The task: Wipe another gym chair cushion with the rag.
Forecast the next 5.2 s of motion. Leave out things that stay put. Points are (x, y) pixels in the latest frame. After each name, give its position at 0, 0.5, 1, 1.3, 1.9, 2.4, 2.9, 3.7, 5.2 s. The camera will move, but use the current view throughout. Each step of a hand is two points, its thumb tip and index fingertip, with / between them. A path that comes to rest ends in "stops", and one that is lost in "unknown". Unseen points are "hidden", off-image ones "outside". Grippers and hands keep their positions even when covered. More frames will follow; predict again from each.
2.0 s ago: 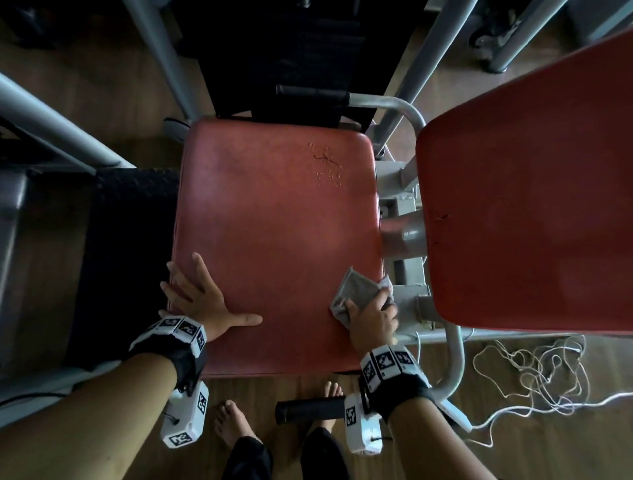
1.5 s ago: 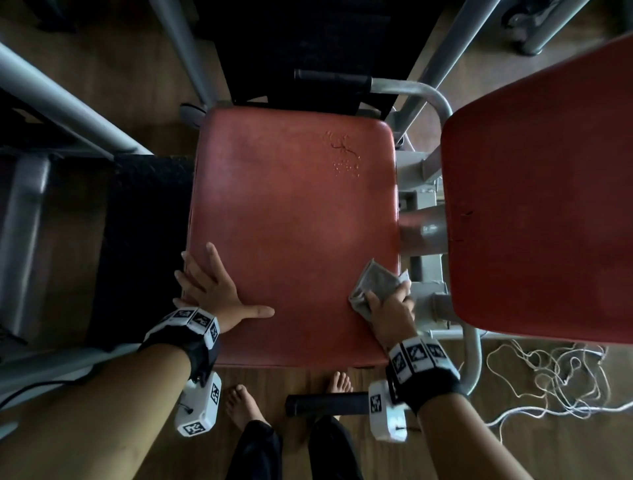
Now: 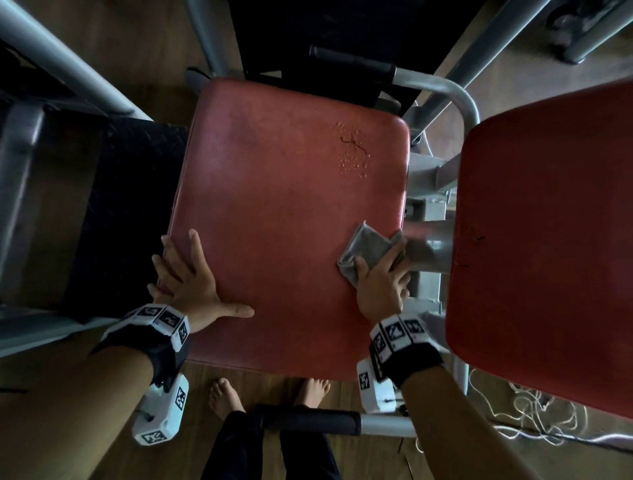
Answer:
grey cloth rag: (368, 250) (376, 184) (385, 169) (392, 121) (373, 161) (364, 177) (351, 172) (338, 148) (374, 141)
right hand: (357, 255)/(402, 245) (363, 188)/(407, 184) (384, 173)/(416, 163) (390, 128)/(403, 118) (368, 171)/(380, 143) (350, 191)/(366, 159) (330, 188)/(346, 157) (310, 164)/(330, 133) (363, 149)/(388, 118)

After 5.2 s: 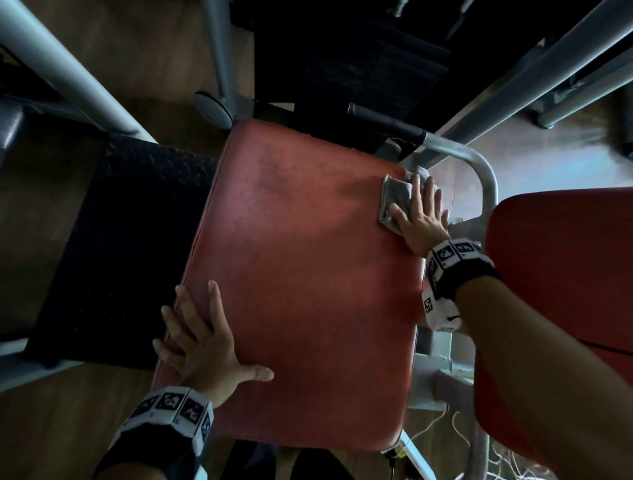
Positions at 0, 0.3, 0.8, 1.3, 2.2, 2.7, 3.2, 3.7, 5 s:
grey cloth rag: (401, 198) (392, 182) (381, 179) (386, 176) (342, 167) (276, 149) (235, 149) (355, 166) (276, 179)
left hand: (285, 380)/(208, 280) (286, 377)/(205, 279) (288, 375)/(209, 278) (288, 374)/(208, 281) (279, 375)/(203, 284) (278, 373)/(203, 284) (275, 372)/(203, 286) (275, 370)/(201, 286) (273, 354)/(208, 282)
right hand: (390, 205)/(415, 177) (380, 187)/(408, 159) (378, 186)/(393, 156) (384, 186)/(386, 169) (341, 161)/(328, 137) (274, 139)/(260, 115) (220, 136)/(212, 127) (336, 150)/(345, 147) (352, 251)/(403, 245)

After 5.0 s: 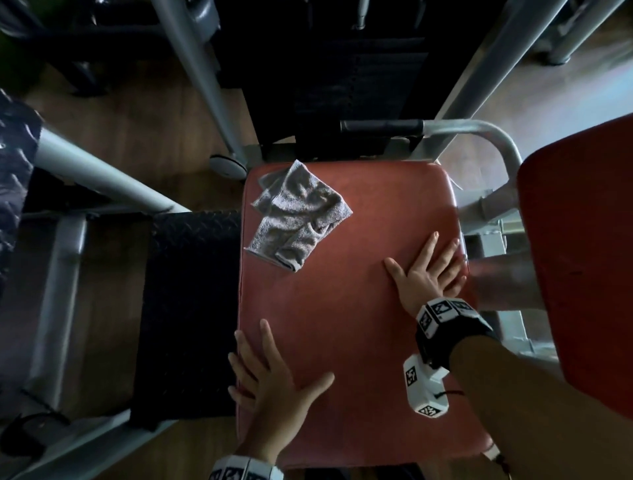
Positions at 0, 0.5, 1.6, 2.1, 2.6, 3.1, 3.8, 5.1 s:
grey cloth rag: (296, 214) (296, 214) (255, 197) (257, 223) (259, 258) (262, 256) (265, 300) (250, 370)
left hand: (336, 375)/(260, 322) (334, 237)/(327, 205) (253, 186)/(242, 175) (260, 211)/(241, 185) (260, 266)/(242, 233) (262, 271)/(243, 236) (265, 328)/(245, 292) (261, 415)/(232, 387)
right hand: (385, 256)/(434, 235) (384, 256)/(432, 233) (382, 255)/(431, 232) (384, 254)/(431, 230) (384, 254)/(431, 228) (385, 255)/(431, 230) (386, 255)/(431, 230) (427, 308)/(460, 267)

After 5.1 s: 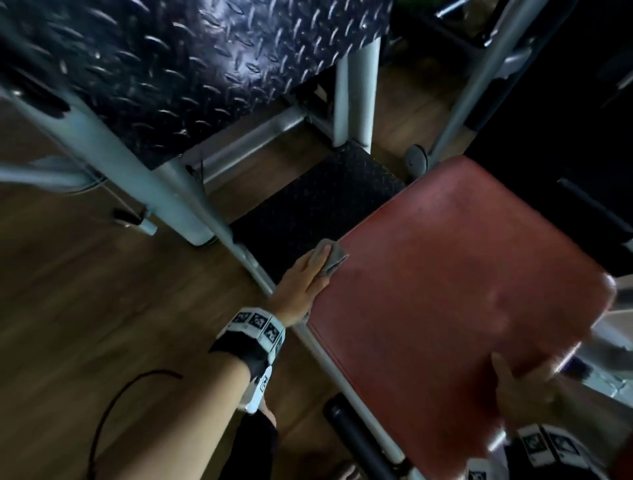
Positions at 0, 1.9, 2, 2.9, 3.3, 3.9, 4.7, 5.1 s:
grey cloth rag: (331, 258) (329, 346) (329, 346) (334, 321) (336, 310) (396, 275) (447, 305) (439, 297)
left hand: (327, 275)/(328, 244) (337, 343)/(304, 304) (337, 343)/(301, 303) unknown

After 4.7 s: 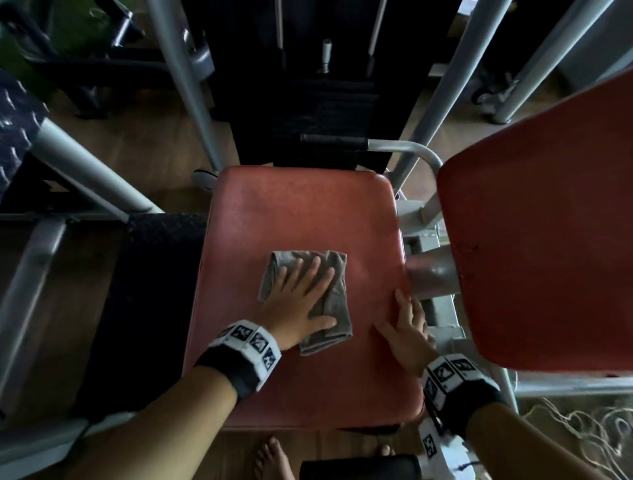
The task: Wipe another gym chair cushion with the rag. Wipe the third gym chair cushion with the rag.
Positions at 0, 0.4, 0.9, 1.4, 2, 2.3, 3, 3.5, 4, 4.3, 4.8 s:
grey cloth rag: (312, 295) (304, 292) (329, 305) (310, 297) (333, 290) (338, 287) (353, 294) (390, 372) hidden hidden hidden
left hand: (335, 318)/(327, 267) (241, 338)/(212, 290) (237, 334)/(211, 291) (240, 334)/(215, 290) (240, 334)/(212, 290) (241, 333)/(213, 290) stops
right hand: (375, 318)/(398, 288) (320, 287)/(332, 266) (370, 290)/(368, 266) (327, 299)/(320, 271) (333, 246)/(331, 250) (355, 291)/(347, 259) (336, 317)/(353, 277) (404, 342)/(403, 339) unknown

